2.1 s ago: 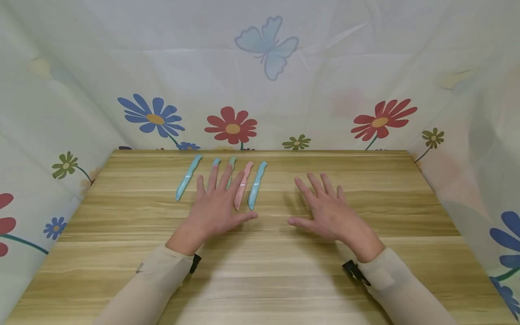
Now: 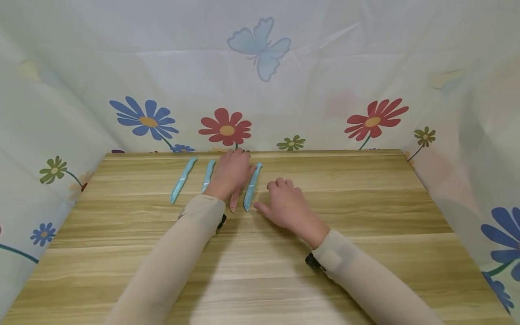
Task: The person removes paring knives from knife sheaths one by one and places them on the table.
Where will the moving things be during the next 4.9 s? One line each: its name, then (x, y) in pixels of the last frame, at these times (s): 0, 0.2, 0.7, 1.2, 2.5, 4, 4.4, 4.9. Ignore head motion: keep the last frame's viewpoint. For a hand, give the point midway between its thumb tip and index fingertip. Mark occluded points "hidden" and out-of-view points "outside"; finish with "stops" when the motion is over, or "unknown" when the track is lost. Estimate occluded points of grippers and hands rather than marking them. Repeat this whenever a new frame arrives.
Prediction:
blue-handled paring knife: (252, 185) (252, 185) (252, 185) (253, 184) (259, 179) (268, 183) (266, 187) (264, 191)
blue knife sheath: (249, 199) (249, 199) (249, 199) (251, 198) (263, 192) (284, 185) (283, 188) (281, 190)
left hand: (248, 165) (250, 164) (251, 166) (249, 165) (248, 164) (238, 180) (237, 188) (234, 192)
right hand: (258, 196) (256, 196) (250, 197) (249, 198) (263, 198) (284, 187) (283, 189) (283, 192)

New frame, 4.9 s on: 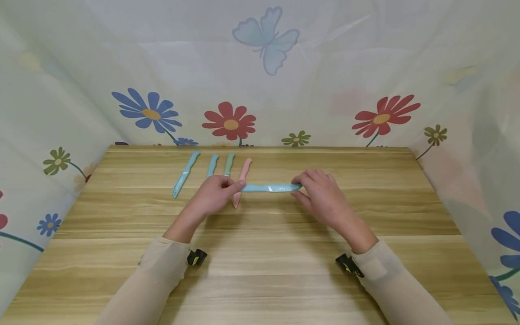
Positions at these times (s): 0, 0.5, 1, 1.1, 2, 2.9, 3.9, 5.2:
blue-handled paring knife: (268, 189) (267, 190) (267, 190) (267, 190) (265, 191) (267, 193) (268, 202) (268, 203)
blue knife sheath: (285, 188) (284, 189) (283, 190) (283, 190) (282, 190) (283, 193) (284, 202) (284, 203)
left hand: (237, 188) (238, 186) (250, 181) (251, 182) (255, 190) (254, 193) (260, 201) (261, 204)
right hand: (287, 190) (285, 192) (285, 191) (285, 191) (283, 191) (282, 191) (273, 200) (274, 203)

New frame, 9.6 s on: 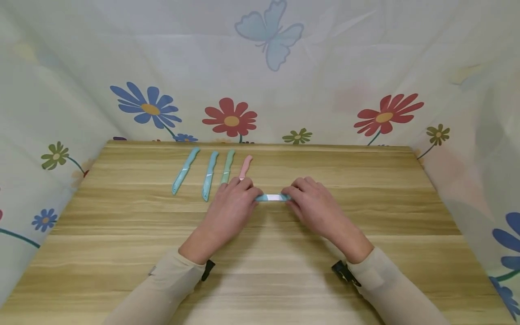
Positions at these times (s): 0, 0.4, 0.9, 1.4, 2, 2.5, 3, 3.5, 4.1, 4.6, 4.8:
blue knife sheath: (292, 198) (292, 197) (293, 196) (293, 196) (294, 196) (295, 196) (295, 196) (296, 195) (297, 195) (301, 192) (302, 190)
left hand: (255, 199) (255, 198) (253, 197) (253, 198) (253, 197) (252, 197) (251, 198) (250, 197) (248, 197) stops
right hand: (279, 199) (279, 198) (280, 198) (280, 197) (281, 197) (282, 197) (282, 197) (283, 196) (284, 195) (288, 192) (290, 190)

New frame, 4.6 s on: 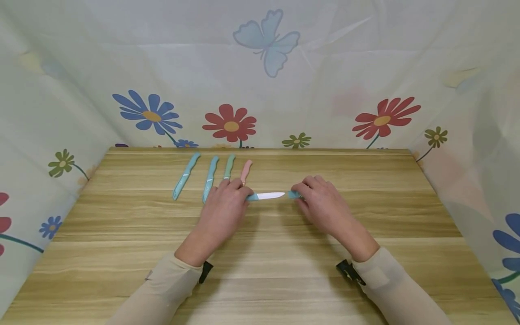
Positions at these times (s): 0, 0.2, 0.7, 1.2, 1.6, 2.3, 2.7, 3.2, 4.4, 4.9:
blue-handled paring knife: (257, 197) (257, 197) (258, 196) (276, 199) (287, 203) (303, 214) (309, 216) (312, 218) stops
blue knife sheath: (301, 195) (301, 194) (307, 193) (322, 197) (326, 202) (330, 211) (330, 216) (329, 223) stops
left hand: (246, 198) (246, 198) (248, 197) (263, 200) (273, 209) (291, 215) (298, 215) (302, 215) (301, 211) (286, 202)
right hand: (288, 195) (289, 194) (296, 193) (310, 195) (315, 198) (319, 202) (319, 206) (317, 209) (316, 205) (309, 199)

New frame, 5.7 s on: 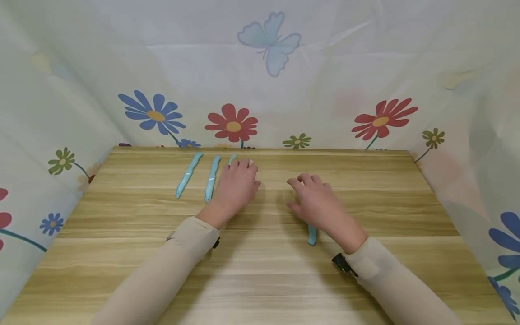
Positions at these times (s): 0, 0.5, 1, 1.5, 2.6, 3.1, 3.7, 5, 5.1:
pink paring knife with sheath: (243, 184) (243, 184) (243, 185) (246, 186) (257, 182) (262, 175) (269, 172) (273, 186) (273, 188)
left hand: (252, 178) (244, 165) (245, 162) (242, 159) (240, 162) (246, 156) (242, 156) (245, 184) (245, 185)
right hand: (282, 193) (270, 193) (265, 194) (258, 197) (260, 197) (268, 192) (280, 187) (288, 189) (289, 190)

